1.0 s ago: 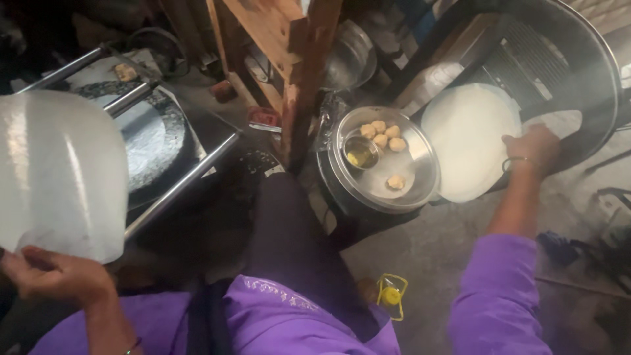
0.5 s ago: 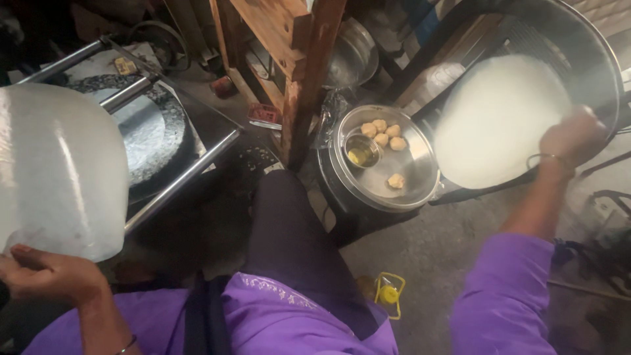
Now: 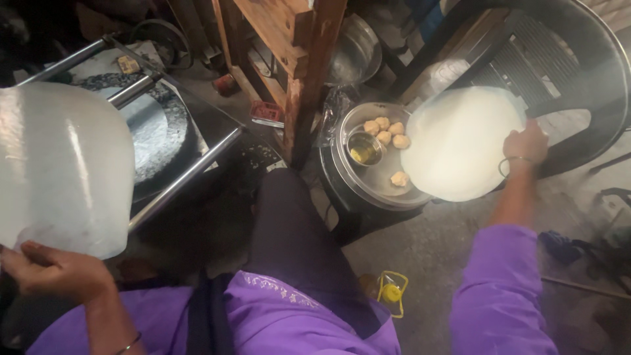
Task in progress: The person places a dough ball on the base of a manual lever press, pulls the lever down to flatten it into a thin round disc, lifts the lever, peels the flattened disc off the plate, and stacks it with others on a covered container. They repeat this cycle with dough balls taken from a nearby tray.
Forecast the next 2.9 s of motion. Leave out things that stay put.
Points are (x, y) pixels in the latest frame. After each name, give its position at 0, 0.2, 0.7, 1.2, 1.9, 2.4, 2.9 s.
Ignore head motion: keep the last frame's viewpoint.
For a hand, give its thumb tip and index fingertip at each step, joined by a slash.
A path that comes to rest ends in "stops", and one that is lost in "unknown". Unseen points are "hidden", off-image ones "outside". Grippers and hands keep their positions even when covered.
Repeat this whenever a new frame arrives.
flattened dough disc on round plastic sheet: (461, 143) (438, 157) (438, 157) (438, 157) (438, 157) (438, 157) hidden
round translucent plastic sheet: (57, 172) (56, 171) (115, 162) (166, 176) (165, 184) (129, 179) (121, 184)
round translucent plastic sheet: hidden hidden hidden hidden (174, 162) (423, 111) (464, 147)
left hand: (28, 245)/(3, 239) (32, 246)/(16, 239) (78, 219)/(81, 219) (122, 212)/(116, 210) (150, 212)/(149, 213) (107, 229)/(103, 225) (101, 234)/(89, 219)
right hand: (513, 129)/(530, 116) (518, 130)/(554, 122) (239, 177)/(234, 160) (185, 232)/(182, 222) (199, 189)/(197, 183) (488, 130)/(490, 123) (509, 146)/(519, 142)

